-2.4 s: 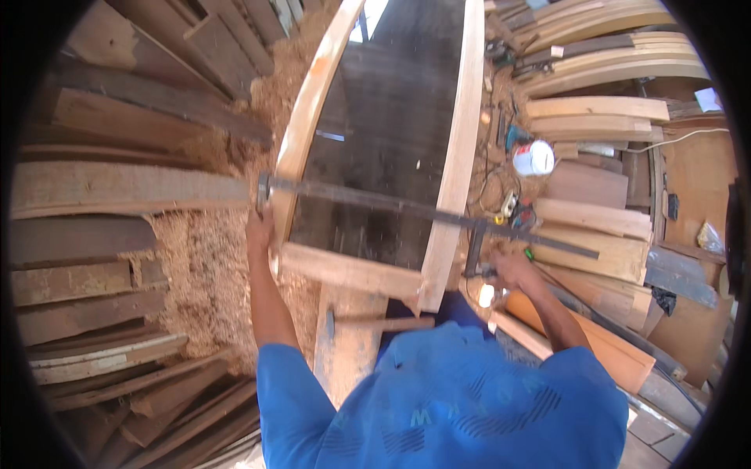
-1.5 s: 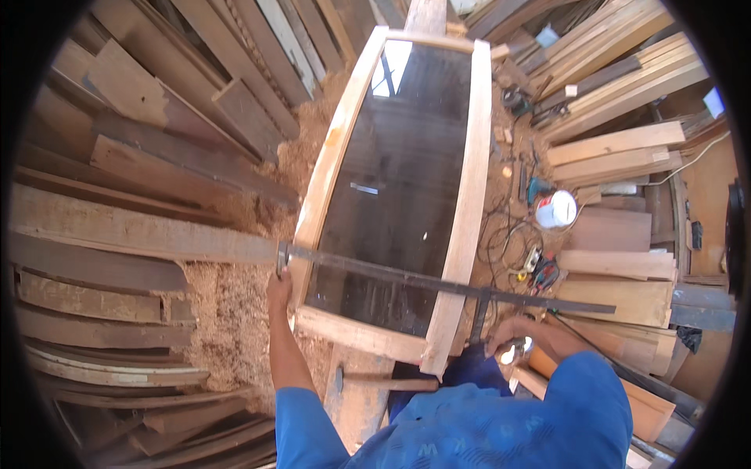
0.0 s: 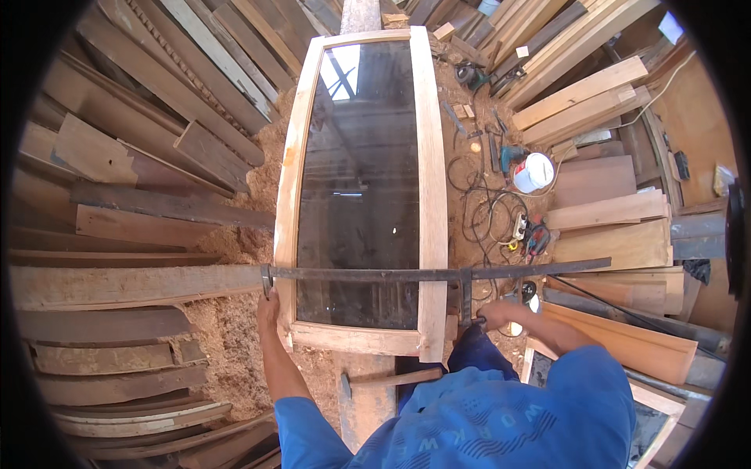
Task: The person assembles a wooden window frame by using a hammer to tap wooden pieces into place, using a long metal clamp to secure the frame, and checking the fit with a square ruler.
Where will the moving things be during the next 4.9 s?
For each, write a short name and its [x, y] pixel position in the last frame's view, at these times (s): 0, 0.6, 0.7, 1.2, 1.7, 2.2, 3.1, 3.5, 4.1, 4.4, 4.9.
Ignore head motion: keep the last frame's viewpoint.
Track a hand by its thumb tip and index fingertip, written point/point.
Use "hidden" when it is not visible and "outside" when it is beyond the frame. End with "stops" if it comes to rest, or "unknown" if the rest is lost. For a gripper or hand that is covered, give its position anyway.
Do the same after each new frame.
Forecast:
long metal bar clamp: [428, 276] [431, 273] [427, 273] [427, 272] [421, 271] [419, 271] [430, 273] [430, 251] [458, 178] [443, 138] [440, 86]
left hand: [273, 288]/[267, 290] [272, 285]/[268, 286] [271, 285]/[265, 287] [275, 283]/[266, 293] [276, 283]/[267, 294] [275, 284]/[266, 295] [276, 290]/[267, 295] [272, 271]/[265, 272] [298, 237]/[291, 248] [291, 187]/[282, 193] [309, 118]/[298, 115]
right hand: [487, 324]/[488, 314] [492, 326]/[489, 320] [493, 322]/[490, 317] [486, 326]/[487, 317] [492, 329]/[491, 318] [494, 320]/[494, 307] [474, 264]/[463, 274] [484, 242]/[472, 254] [505, 158]/[496, 171] [492, 120]/[483, 133] [485, 81]/[477, 90]

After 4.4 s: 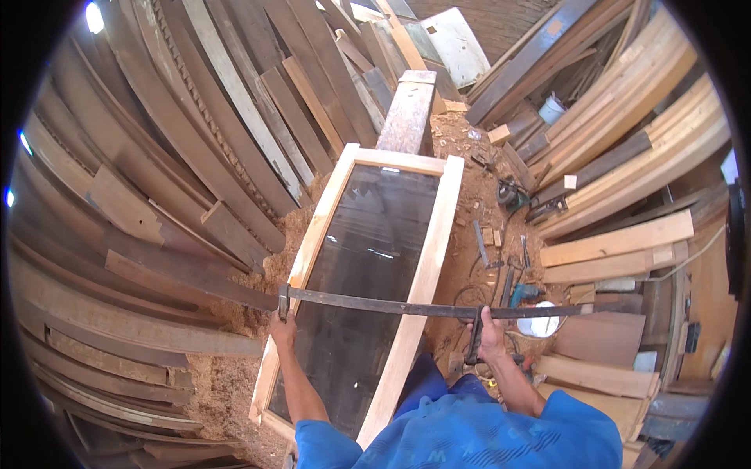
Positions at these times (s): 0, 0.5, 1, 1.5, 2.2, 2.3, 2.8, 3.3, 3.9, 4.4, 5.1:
long metal bar clamp: [434, 311] [458, 242] [443, 205] [436, 194] [435, 191] [435, 191] [442, 202] [442, 200] [442, 211] stops
left hand: [292, 309]/[284, 309] [324, 244]/[316, 235] [317, 211]/[311, 206] [327, 192]/[320, 189] [330, 190]/[325, 191] [327, 188]/[324, 192] [319, 195]/[316, 205] [318, 194]/[316, 205] [315, 200]/[311, 210] stops
right hand: [489, 304]/[475, 314] [508, 242]/[496, 253] [486, 201]/[476, 208] [482, 202]/[474, 210] [485, 198]/[478, 207] [484, 197]/[476, 206] [480, 204]/[474, 217] [476, 203]/[472, 215] [471, 212]/[470, 225] [485, 233]/[492, 232] [489, 261]/[494, 254]

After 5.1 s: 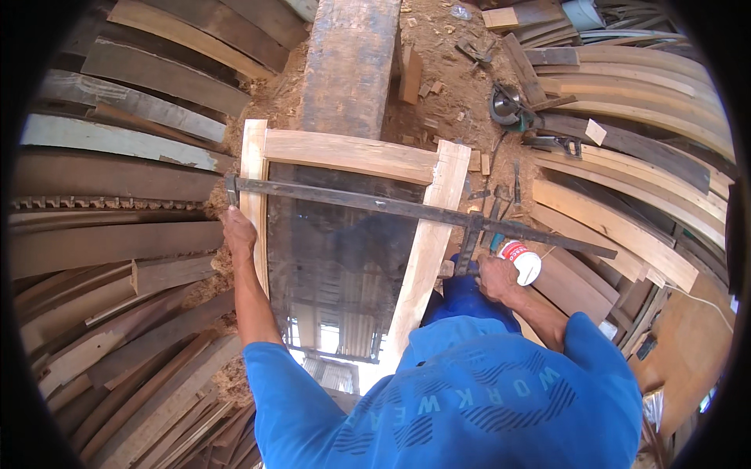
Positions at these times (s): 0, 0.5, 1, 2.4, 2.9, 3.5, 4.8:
long metal bar clamp: [422, 212] [412, 207] [412, 204] [377, 180] [376, 181] [377, 195] [366, 234]
left hand: [233, 205]/[236, 211] [236, 204]/[239, 210] [240, 202]/[242, 209] [251, 189]/[240, 199] [250, 192]/[245, 202] [250, 195]/[242, 203] [302, 321]/[284, 328]
right hand: [477, 281]/[485, 267] [477, 281]/[483, 266] [475, 283]/[483, 262] [491, 259]/[494, 257] [506, 258]/[502, 240] [498, 223]/[512, 206] [459, 246]/[462, 236]

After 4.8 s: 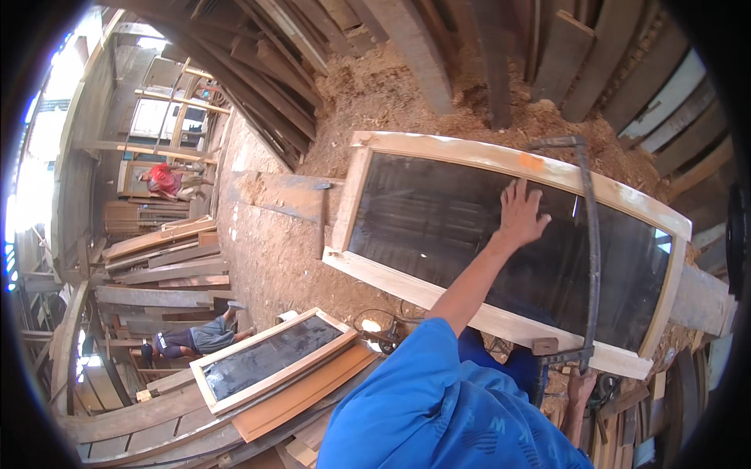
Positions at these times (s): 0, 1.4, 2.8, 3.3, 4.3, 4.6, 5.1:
long metal bar clamp: [593, 287] [565, 314] [684, 342] [682, 336] [695, 334] stops
left hand: [550, 218]/[542, 192] [590, 209]/[586, 176] [624, 204]/[625, 179] [617, 167]/[604, 155] [614, 171]/[603, 161] [606, 159]/[593, 149] [614, 145]/[597, 133]
right hand: [577, 371]/[581, 371] [544, 359]/[545, 361] [661, 381]/[660, 385] [661, 373]/[662, 371] [683, 360]/[684, 362] [640, 385]/[634, 386] [576, 342]/[581, 348]

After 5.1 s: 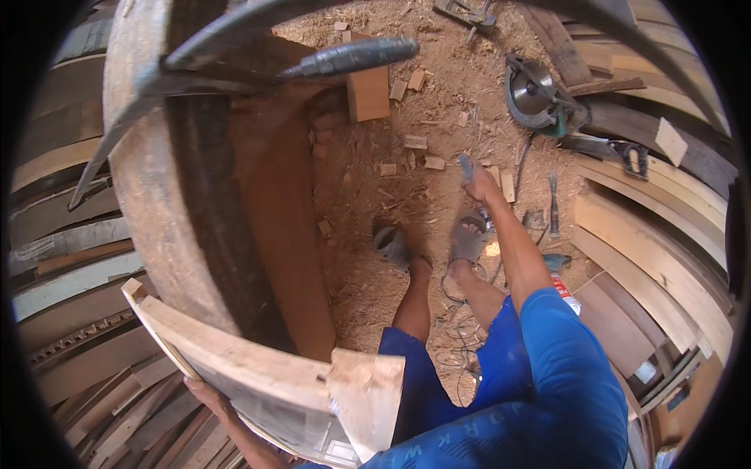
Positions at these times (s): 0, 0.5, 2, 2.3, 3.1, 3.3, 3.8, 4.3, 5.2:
metal try square ruler: [468, 172] [454, 192] [344, 306] [336, 310] [340, 288] [343, 285] [343, 281] [347, 276] [349, 271]
left hand: [186, 374]/[192, 363] [189, 367]/[195, 356] [429, 415]/[367, 400] [433, 394]/[371, 385] [441, 388]/[384, 370] [441, 388]/[386, 370] [441, 387]/[383, 368] [441, 387]/[380, 371] [445, 390]/[373, 373]
right hand: [464, 185]/[473, 162] [453, 197]/[458, 192] [439, 371]/[436, 366] [430, 366]/[425, 359] [434, 363]/[428, 348] stops

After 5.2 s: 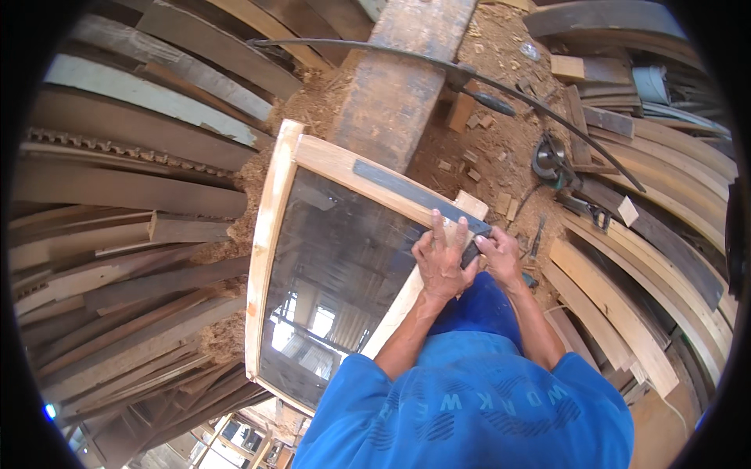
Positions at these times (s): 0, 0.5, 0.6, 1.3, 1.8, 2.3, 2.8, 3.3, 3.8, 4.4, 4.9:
long metal bar clamp: [452, 67] [452, 67] [452, 67] [451, 69] [441, 81] [472, 74] [493, 170] [440, 229] [417, 232] [423, 230] [444, 226]
metal try square ruler: [424, 198] [534, 205] [523, 207] [523, 175] [522, 152] stops
left hand: [478, 261]/[462, 218] [356, 186]/[319, 167] [346, 174]/[312, 157] [340, 165]/[309, 156] [394, 73]/[407, 79] [416, 39]/[441, 44] [397, 106]/[426, 117] [392, 197]/[412, 195] [395, 209]/[408, 218] [266, 194]/[251, 196] [260, 189]/[253, 197]
right hand: [480, 238]/[477, 234] [543, 241]/[540, 243] [535, 234]/[532, 236] [498, 86]/[511, 72] [487, 106]/[502, 109] [556, 116]/[572, 128] [548, 301]/[546, 269] [544, 293]/[556, 274] [496, 288]/[510, 280] [491, 278]/[503, 271] [488, 287]/[499, 276]

